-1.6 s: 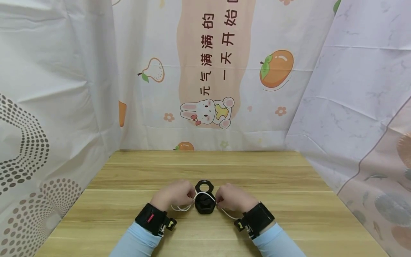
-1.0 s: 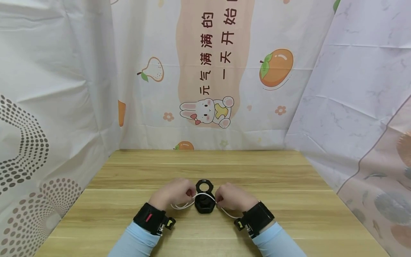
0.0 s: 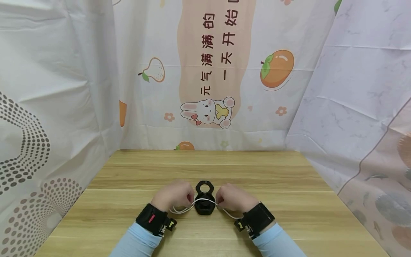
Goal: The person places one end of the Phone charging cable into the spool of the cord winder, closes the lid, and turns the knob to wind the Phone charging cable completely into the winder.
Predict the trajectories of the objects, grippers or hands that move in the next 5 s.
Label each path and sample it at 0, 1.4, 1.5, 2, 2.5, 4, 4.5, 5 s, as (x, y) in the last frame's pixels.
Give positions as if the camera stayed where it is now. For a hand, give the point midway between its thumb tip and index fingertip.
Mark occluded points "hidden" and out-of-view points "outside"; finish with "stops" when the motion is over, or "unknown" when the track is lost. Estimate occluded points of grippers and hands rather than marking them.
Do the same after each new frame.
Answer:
left hand: (193, 207) (203, 200) (203, 201) (201, 207) (201, 208) (200, 210) (202, 207) (201, 206)
right hand: (222, 209) (222, 203) (221, 204) (217, 206) (218, 207) (215, 207) stops

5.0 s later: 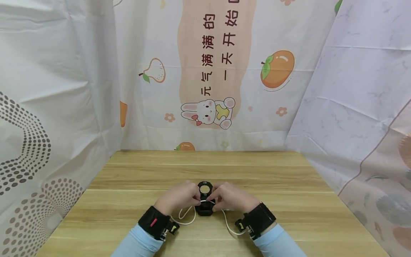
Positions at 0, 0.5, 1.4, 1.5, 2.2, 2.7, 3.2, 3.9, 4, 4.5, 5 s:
left hand: (202, 207) (202, 206) (202, 207) (202, 207) (202, 201) (197, 204) (194, 208) (193, 208) (194, 209) stops
right hand: (213, 208) (213, 209) (212, 210) (212, 210) (217, 203) (225, 205) (224, 210) stops

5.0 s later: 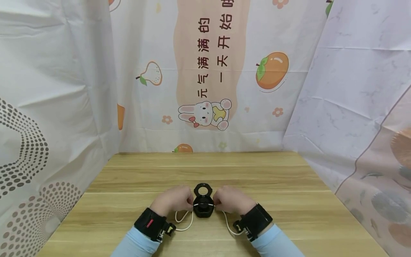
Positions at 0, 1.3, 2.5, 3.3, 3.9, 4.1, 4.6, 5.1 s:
left hand: (193, 212) (199, 175) (203, 186) (203, 185) (202, 179) (201, 178) (202, 181) (203, 191)

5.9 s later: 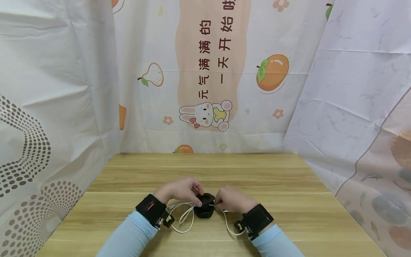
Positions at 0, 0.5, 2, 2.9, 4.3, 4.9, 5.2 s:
white phone charging cable: (193, 208) (193, 211) (193, 212) (193, 214) stops
left hand: (205, 203) (205, 208) (203, 205) (209, 208) (211, 207) (210, 211) (210, 211)

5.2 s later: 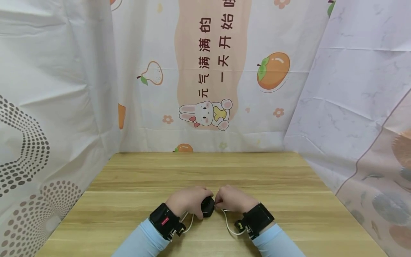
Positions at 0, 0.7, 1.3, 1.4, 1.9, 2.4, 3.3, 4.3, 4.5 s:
black cord winder: (207, 206) (203, 192) (196, 172) (195, 171) (196, 172) (198, 176) (193, 173) (186, 163) (186, 163)
white phone charging cable: (193, 216) (199, 208) (203, 195) (203, 195) (203, 198) (203, 198) (213, 164) (192, 185) (191, 184)
left hand: (210, 210) (209, 194) (203, 173) (202, 172) (204, 173) (206, 176) (200, 173) (191, 163) (192, 163)
right hand: (220, 210) (219, 196) (221, 167) (221, 167) (217, 169) (216, 174) (226, 168) stops

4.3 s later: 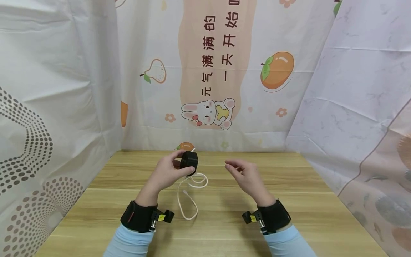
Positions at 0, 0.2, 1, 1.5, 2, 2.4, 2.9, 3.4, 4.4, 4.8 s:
black cord winder: (189, 162) (189, 162) (198, 168) (191, 165) (188, 162) (191, 163) (189, 163) (183, 161) (166, 160) (156, 159)
white phone charging cable: (195, 183) (194, 183) (201, 188) (205, 188) (204, 188) (207, 194) (201, 196) (206, 188) (212, 167) (214, 163)
left hand: (194, 162) (194, 162) (204, 169) (196, 163) (192, 160) (195, 162) (192, 161) (187, 160) (170, 158) (159, 155)
right hand: (229, 165) (227, 167) (213, 183) (215, 184) (214, 179) (215, 192) (207, 199) (211, 191) (234, 175) (243, 171)

